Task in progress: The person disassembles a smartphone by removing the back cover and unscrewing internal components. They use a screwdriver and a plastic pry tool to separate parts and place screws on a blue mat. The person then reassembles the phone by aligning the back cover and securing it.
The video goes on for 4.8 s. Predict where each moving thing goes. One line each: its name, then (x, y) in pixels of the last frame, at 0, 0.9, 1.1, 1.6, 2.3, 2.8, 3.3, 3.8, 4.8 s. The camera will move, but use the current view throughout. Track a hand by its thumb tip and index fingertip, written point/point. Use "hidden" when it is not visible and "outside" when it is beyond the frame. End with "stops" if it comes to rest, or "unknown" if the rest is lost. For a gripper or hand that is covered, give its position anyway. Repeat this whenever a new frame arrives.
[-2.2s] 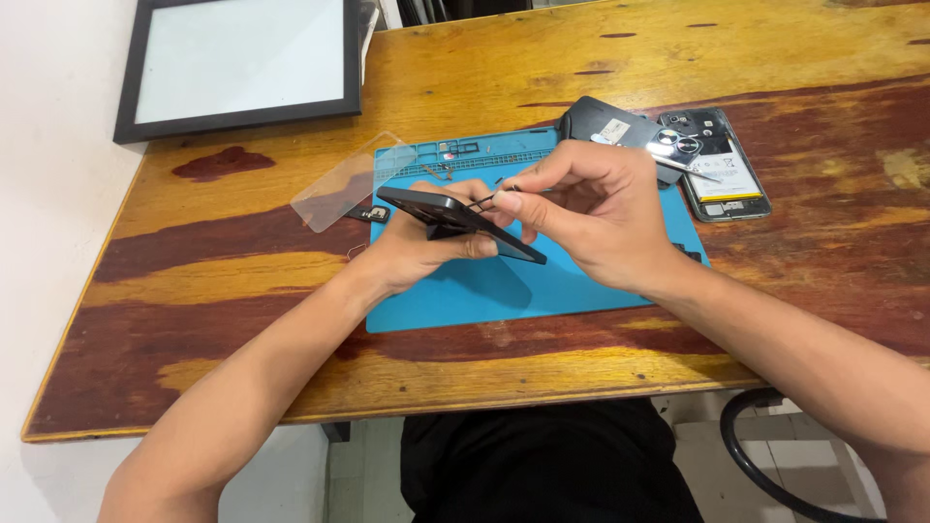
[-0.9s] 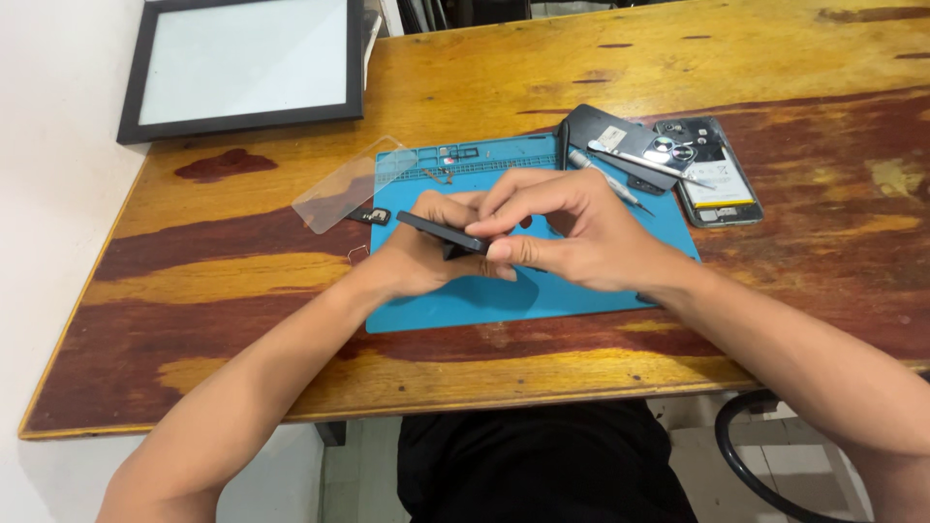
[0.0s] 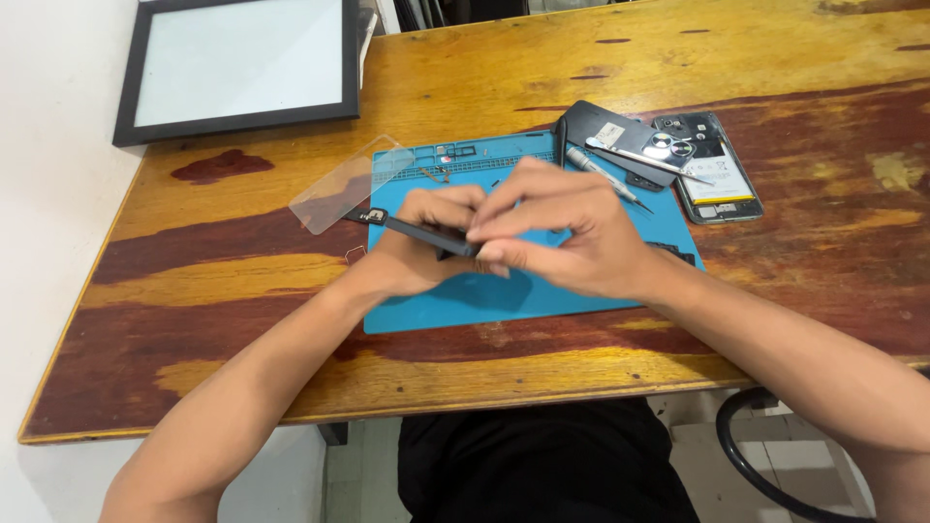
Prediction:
black smartphone: (439, 238) (486, 205) (489, 207) (345, 138) (297, 134) (279, 173) (263, 188) (303, 201) (292, 184)
clear plastic phone-shaped sheet: (349, 185) (349, 185) (349, 185) (349, 185) (349, 185) (349, 185) (349, 185) (349, 185) (375, 184)
small black speaker module: (365, 215) (365, 215) (365, 215) (365, 215) (365, 215) (365, 215) (365, 215) (365, 215) (389, 225)
left hand: (505, 277)/(502, 253) (486, 243)/(475, 160) (480, 253)/(467, 183) (302, 112)/(379, 97) (338, 157)/(292, 138) (312, 170)/(237, 139) (292, 188)/(240, 158) (328, 212)/(277, 174) (329, 196)/(243, 137)
right hand: (491, 255)/(478, 238) (509, 176)/(495, 179) (508, 174)/(490, 179) (541, 141)/(502, 186) (471, 280)/(479, 274) (472, 289)/(482, 281) (472, 290)/(482, 280) (471, 290)/(482, 280) (413, 231)/(403, 210)

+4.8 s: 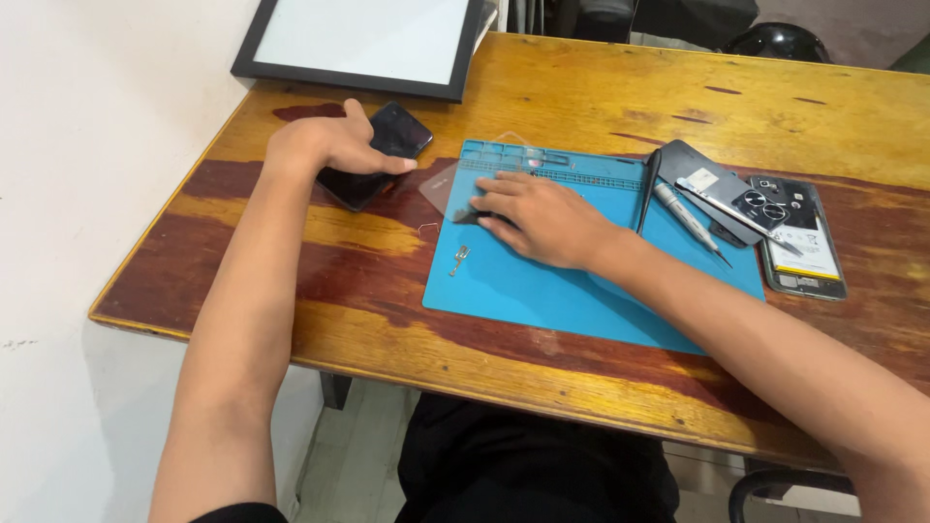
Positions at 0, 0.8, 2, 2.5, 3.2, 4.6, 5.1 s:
black smartphone: (375, 154) (417, 176) (409, 140) (461, 130) (544, 220) (530, 192) (518, 186)
black phone back cover: (715, 190) (715, 190) (715, 190) (738, 193) (716, 271) (661, 186) (624, 180)
clear plastic phone-shaped sheet: (468, 174) (531, 202) (540, 209) stops
small black speaker module: (468, 216) (534, 246) (540, 249) (540, 249) hidden hidden hidden
left hand: (408, 174)/(340, 99) (443, 188)/(390, 151) (436, 173)/(369, 100) (460, 156)/(493, 123) (554, 159)/(603, 196) (560, 205)/(573, 151) (541, 204)/(554, 146)
right hand: (485, 227)/(478, 205) (540, 264)/(537, 234) (624, 182)/(637, 166) (708, 182)/(727, 164) (595, 247)/(574, 265) (530, 307)/(537, 237) (552, 274)/(539, 232)

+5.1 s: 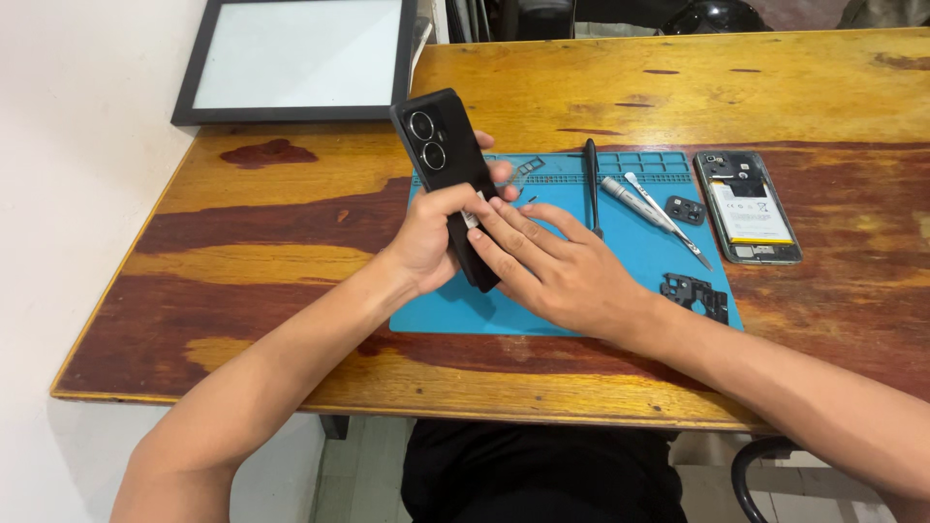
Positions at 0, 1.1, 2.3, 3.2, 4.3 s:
black smartphone: (453, 189) (531, 239) (529, 242) (504, 247) (502, 248)
black phone back cover: (456, 189) (533, 238) (528, 243) (505, 248) (503, 248)
left hand: (480, 204)/(485, 143) (535, 272)/(578, 234) (529, 250)/(574, 244) (495, 269)/(551, 260) (493, 272)/(548, 258)
right hand: (503, 271)/(480, 232) (564, 170)/(551, 180) (549, 183)/(559, 189) (597, 209)/(584, 199) (567, 187)/(617, 175)

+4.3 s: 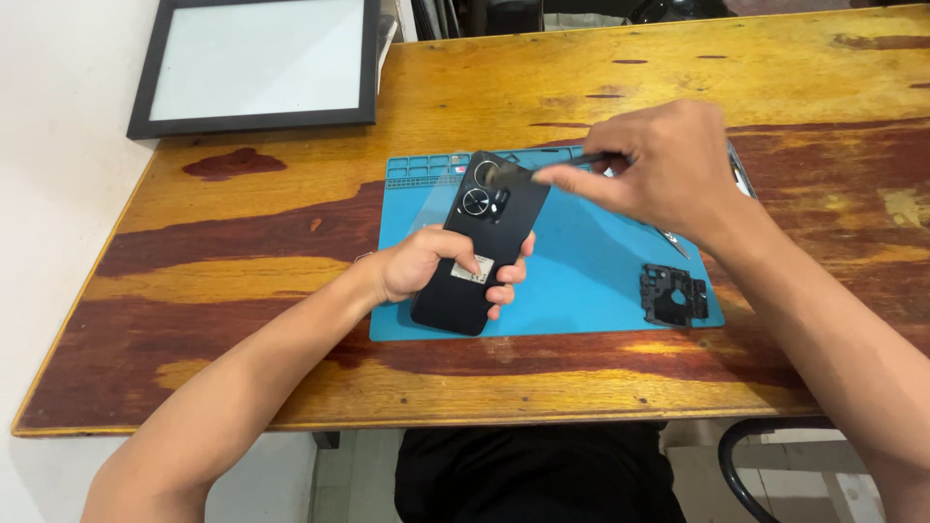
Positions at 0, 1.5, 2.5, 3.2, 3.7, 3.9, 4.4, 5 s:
black smartphone: (481, 244) (481, 243) (475, 238) (482, 231) (417, 177) (358, 175) (341, 186) (346, 193)
black cleaning brush: (559, 164) (555, 173) (519, 239) (497, 290) (506, 264) stops
left hand: (473, 269)/(528, 252) (478, 263)/(528, 249) (468, 185)/(512, 241) (490, 222)/(514, 260) (430, 207)/(414, 180) (383, 194)/(320, 148) (372, 178)/(301, 150) (380, 189)/(323, 212)
right hand: (544, 178)/(594, 163) (539, 182)/(581, 168) (509, 253)/(555, 234) (482, 311)/(530, 277) (494, 279)/(534, 254) (493, 276)/(539, 258) (495, 275)/(534, 260) (494, 274)/(530, 258)

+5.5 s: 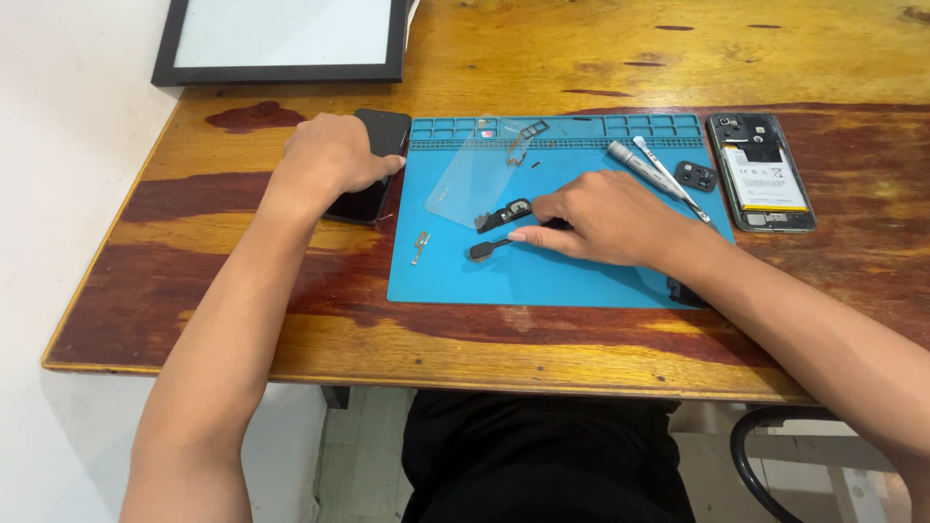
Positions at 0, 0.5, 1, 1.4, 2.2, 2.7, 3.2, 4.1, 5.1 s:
black cleaning brush: (530, 232) (530, 232) (488, 250) (396, 242) (404, 264) (483, 281) (587, 200) (613, 173) (611, 177)
thin bent wire: (384, 219) (384, 219) (384, 219) (385, 220) hidden hidden (489, 276) stops
left hand: (402, 165)/(350, 171) (402, 161)/(350, 163) (413, 153)/(358, 163) (415, 156)/(367, 179) (415, 158)/(366, 177) (415, 155)/(355, 145) (431, 162)/(391, 149) (416, 245)/(411, 234) (402, 255)/(392, 226)
right hand: (516, 243)/(555, 235) (518, 242)/(554, 236) (488, 257)/(486, 225) (414, 224)/(417, 220) (428, 242)/(430, 236) (510, 271)/(504, 265) (595, 218)/(601, 204) (617, 190)/(627, 157) (617, 191)/(628, 161)

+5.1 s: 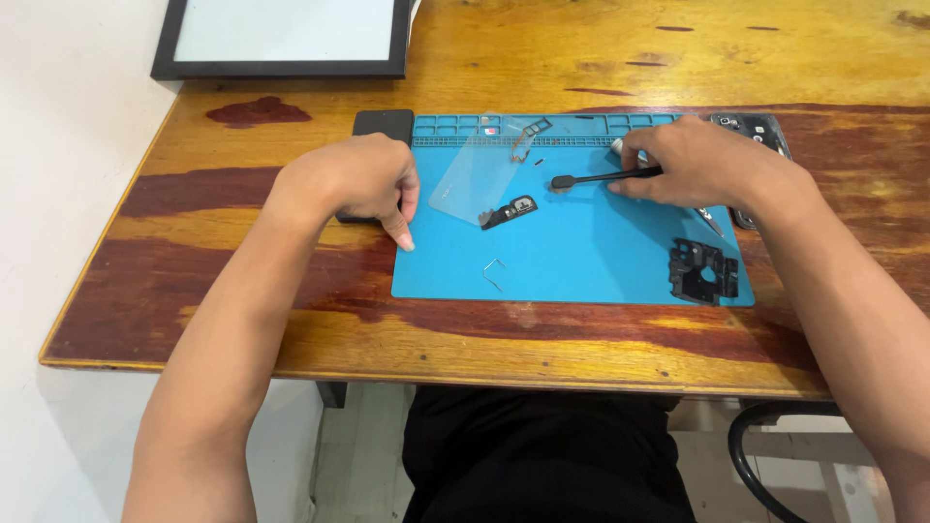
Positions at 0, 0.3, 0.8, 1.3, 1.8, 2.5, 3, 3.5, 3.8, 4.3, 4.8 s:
clear plastic phone-shaped sheet: (480, 171) (480, 171) (480, 171) (480, 171) (480, 171) (480, 171) (480, 171) (445, 194) (439, 170) (373, 150) (378, 203)
black cleaning brush: (610, 176) (612, 178) (613, 181) (623, 178) (616, 181) (610, 180) (591, 183) (569, 201) stops
opened phone with exposed battery: (756, 145) (756, 145) (756, 145) (756, 145) (756, 145) (756, 145) (756, 145) (756, 145) (756, 145) (768, 174) (723, 174)
small silver metal bracket: (413, 227) (410, 221) (488, 159) hidden hidden hidden hidden hidden hidden hidden hidden
small copper flex cable: (520, 151) (520, 151) (520, 151) (520, 151) (545, 162) (579, 122) (579, 130) stops
left hand: (403, 251)/(391, 222) (407, 226)/(395, 219) (493, 146)/(486, 147) (531, 182)/(509, 139) (542, 167)/(542, 156) (553, 118)/(558, 121) (533, 114)/(540, 110) (495, 175)/(431, 154) (463, 151)/(429, 156) (387, 129)/(361, 148) (454, 128)/(414, 103)
right hand: (617, 189)/(627, 160) (617, 193)/(627, 159) (617, 196)/(632, 177) (625, 195)/(637, 169) (615, 195)/(626, 169) (612, 196)/(623, 169) (597, 201)/(598, 182) (610, 137)/(614, 125) (691, 149)/(735, 104) (711, 151)/(778, 123) (700, 124)/(691, 104)

